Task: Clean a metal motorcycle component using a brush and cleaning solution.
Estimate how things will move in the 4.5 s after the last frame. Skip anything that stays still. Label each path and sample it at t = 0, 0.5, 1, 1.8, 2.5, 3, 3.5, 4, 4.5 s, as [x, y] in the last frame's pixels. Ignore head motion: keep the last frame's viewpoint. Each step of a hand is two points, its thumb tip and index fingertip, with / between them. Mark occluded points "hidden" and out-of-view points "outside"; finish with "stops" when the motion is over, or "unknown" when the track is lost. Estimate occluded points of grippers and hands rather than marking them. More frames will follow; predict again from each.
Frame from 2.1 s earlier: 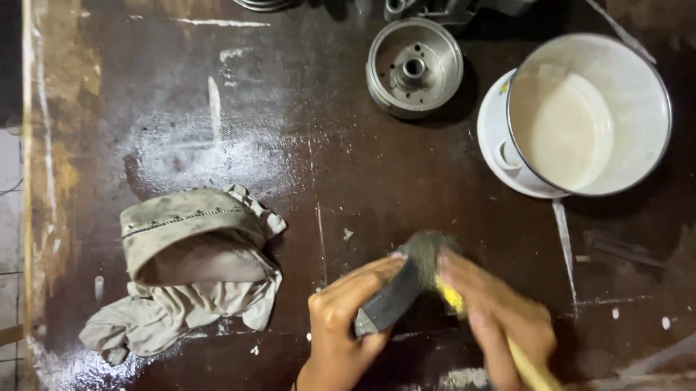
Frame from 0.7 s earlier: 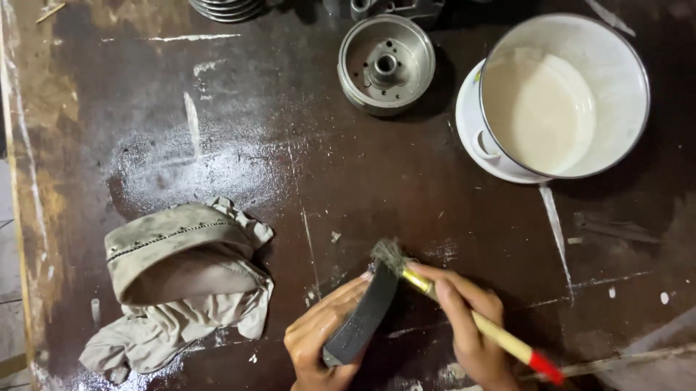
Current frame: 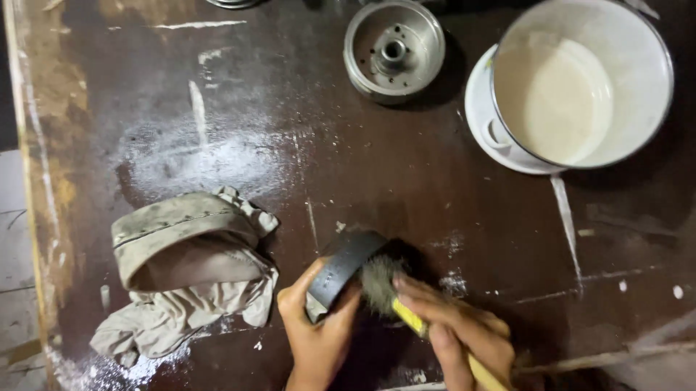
curved metal brake shoe: [341, 269] [358, 281] [373, 274] [374, 276] [369, 284] [367, 265] [365, 265] [381, 262] [369, 277]
paintbrush with red-tipped wooden handle: [448, 342] [464, 330] [461, 341] [472, 319] [469, 321] [454, 326] [442, 340] [464, 343] [487, 315]
left hand: [355, 284]/[328, 261] [374, 296]/[363, 272] [372, 302]/[380, 247] [363, 290]/[372, 238] [384, 292]/[358, 240] [378, 276]/[360, 234] [351, 264]/[366, 250] [360, 269]/[375, 242] [352, 286]/[368, 260]
right hand: [442, 318]/[414, 294] [453, 302]/[432, 280] [449, 318]/[429, 291] [442, 299]/[429, 261] [441, 309]/[424, 278] [417, 318]/[411, 277] [409, 338]/[394, 310] [442, 348]/[422, 312] [454, 293]/[426, 283]

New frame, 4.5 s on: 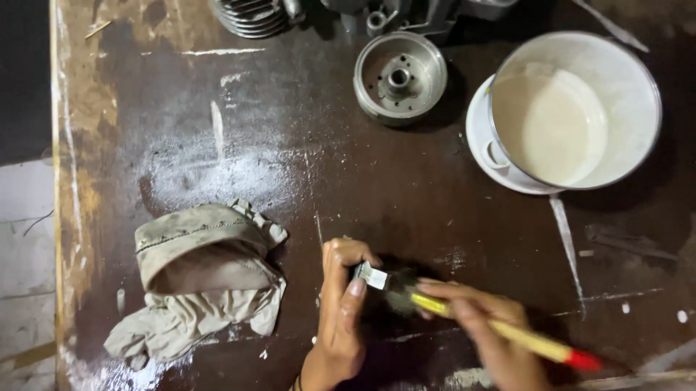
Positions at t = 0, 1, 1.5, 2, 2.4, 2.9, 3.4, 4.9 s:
curved metal brake shoe: [372, 278] [382, 287] [375, 285] [370, 276] [386, 262] [392, 249] [408, 232] [404, 231]
paintbrush with red-tipped wooden handle: [489, 324] [486, 305] [491, 312] [476, 311] [479, 311] [487, 335] [497, 308] [501, 279]
left hand: [355, 285]/[372, 263] [376, 305]/[377, 276] [364, 302]/[366, 273] [352, 292]/[357, 264] [382, 278]/[366, 259] [376, 279]/[361, 254] [385, 275]/[374, 238] [392, 275]/[371, 224]
right hand: [457, 300]/[429, 291] [447, 283]/[431, 270] [456, 294]/[428, 287] [440, 288]/[416, 281] [451, 279]/[451, 256] [446, 315]/[434, 299] [459, 283]/[452, 266] [463, 264]/[458, 240]

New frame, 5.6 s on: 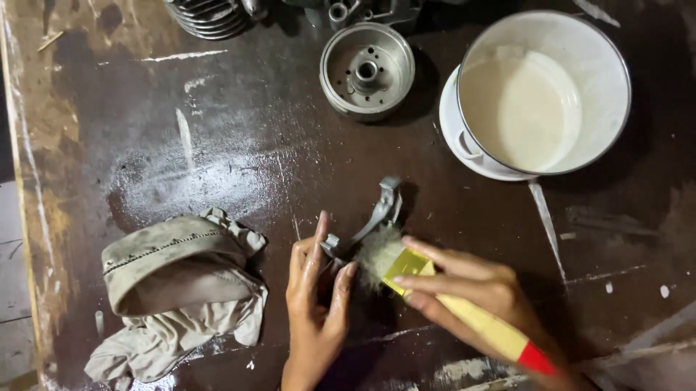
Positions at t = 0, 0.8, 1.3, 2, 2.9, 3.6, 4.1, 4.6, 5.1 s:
paintbrush with red-tipped wooden handle: [455, 304] [457, 292] [476, 251] [460, 303] [479, 266] [465, 308] [475, 263] [475, 251] [476, 288]
right hand: [415, 302]/[402, 280] [427, 281]/[417, 259] [463, 245]/[449, 206] [433, 300]/[422, 279] [454, 267]/[450, 249] [440, 259]/[434, 243] [410, 314]/[400, 293] [440, 240]/[433, 228] [435, 270]/[424, 258]

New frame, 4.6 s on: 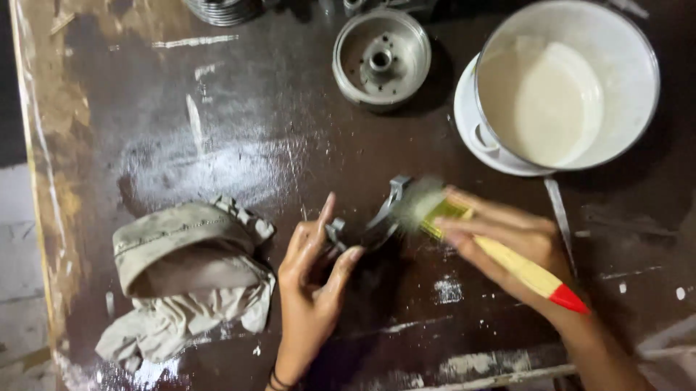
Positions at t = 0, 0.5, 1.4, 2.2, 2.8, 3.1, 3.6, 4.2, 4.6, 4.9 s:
curved metal brake shoe: [373, 223] [384, 226] [392, 222] [395, 226] stops
paintbrush with red-tipped wooden handle: [489, 247] [489, 285] [518, 291] [513, 279] [497, 276] [492, 270] [493, 276] [494, 291] [492, 283] [503, 289]
left hand: [358, 251]/[331, 201] [374, 265]/[346, 208] [386, 273]/[388, 241] [387, 277]/[389, 243] [380, 274]/[381, 240] [385, 276]/[387, 244] [388, 276]/[392, 244] [375, 269]/[377, 237] [380, 270]/[382, 239] [377, 272]/[381, 241]
right hand: [454, 235]/[447, 221] [447, 264]/[436, 252] [477, 266]/[457, 256] [476, 265]/[456, 262] [470, 262]/[445, 261] [463, 252]/[441, 247] [461, 266]/[443, 262] [456, 282]/[439, 274] [464, 274]/[448, 267] [461, 272]/[446, 261]

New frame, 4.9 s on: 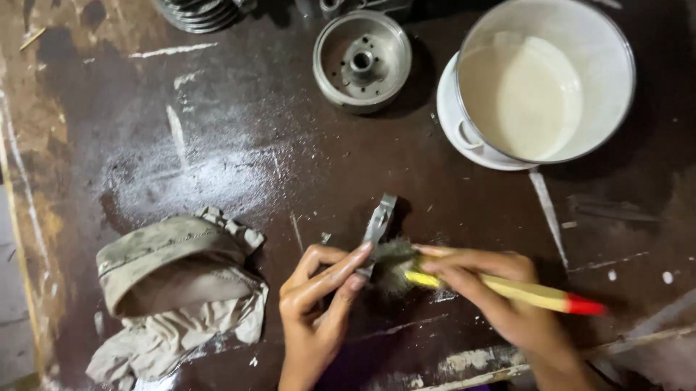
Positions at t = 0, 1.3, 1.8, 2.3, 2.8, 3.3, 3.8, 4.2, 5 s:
curved metal brake shoe: [376, 231] [344, 247] [348, 259] [353, 262] [350, 252] [348, 269] [350, 270] [358, 258] [358, 254]
paintbrush with red-tipped wooden handle: [489, 286] [445, 307] [455, 331] [471, 311] [466, 327] [475, 296] [480, 269] [464, 338] [470, 328]
left hand: [361, 277]/[363, 246] [279, 265]/[302, 236] [293, 250]/[321, 251] [310, 243]/[335, 244] [320, 234]/[341, 243] [301, 246]/[330, 242] [295, 246]/[328, 251] [295, 246]/[328, 251] [306, 249]/[336, 251]
right hand: [447, 270]/[432, 260] [398, 301]/[388, 280] [403, 321]/[397, 297] [422, 295]/[414, 276] [418, 308]/[408, 291] [427, 278]/[422, 258] [439, 253]/[435, 242] [412, 339]/[399, 312] [421, 329]/[406, 306]

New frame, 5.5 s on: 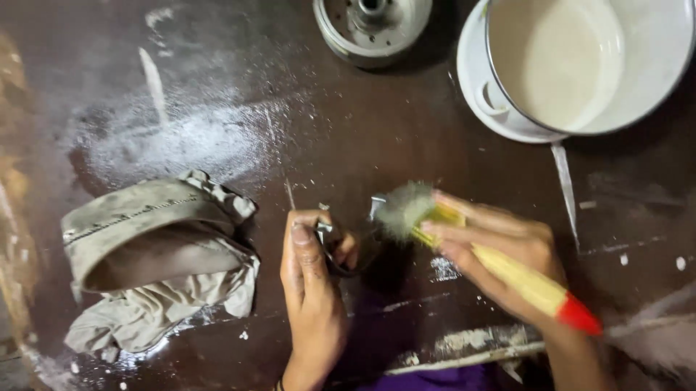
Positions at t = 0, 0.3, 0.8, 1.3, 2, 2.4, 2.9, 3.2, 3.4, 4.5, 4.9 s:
curved metal brake shoe: [350, 241] [357, 238] [371, 222] [377, 249] [376, 241] [378, 242] [372, 231] [373, 231] [372, 236] [345, 239] [341, 231]
paintbrush with red-tipped wooden handle: [486, 264] [490, 274] [470, 246] [461, 273] [472, 288] [464, 283] [474, 286] [473, 296] [466, 293] [690, 78] [650, 67]
left hand: [302, 229]/[336, 231] [319, 233]/[351, 232] [352, 245]/[372, 248] [374, 257]/[384, 249] [373, 264]/[383, 254] [372, 265]/[372, 243] [365, 260]/[377, 249] [368, 261]/[379, 249] [367, 259]/[377, 250] [344, 276]/[321, 215] [297, 271]/[280, 223]
right hand: [444, 244]/[436, 225] [445, 242]/[433, 221] [435, 228]/[427, 200] [427, 257]/[418, 237] [432, 274]/[423, 253] [431, 264]/[422, 244] [436, 262]/[430, 239] [432, 275]/[428, 251] [429, 263]/[425, 247] [667, 81]/[681, 52] [591, 77]/[604, 49]

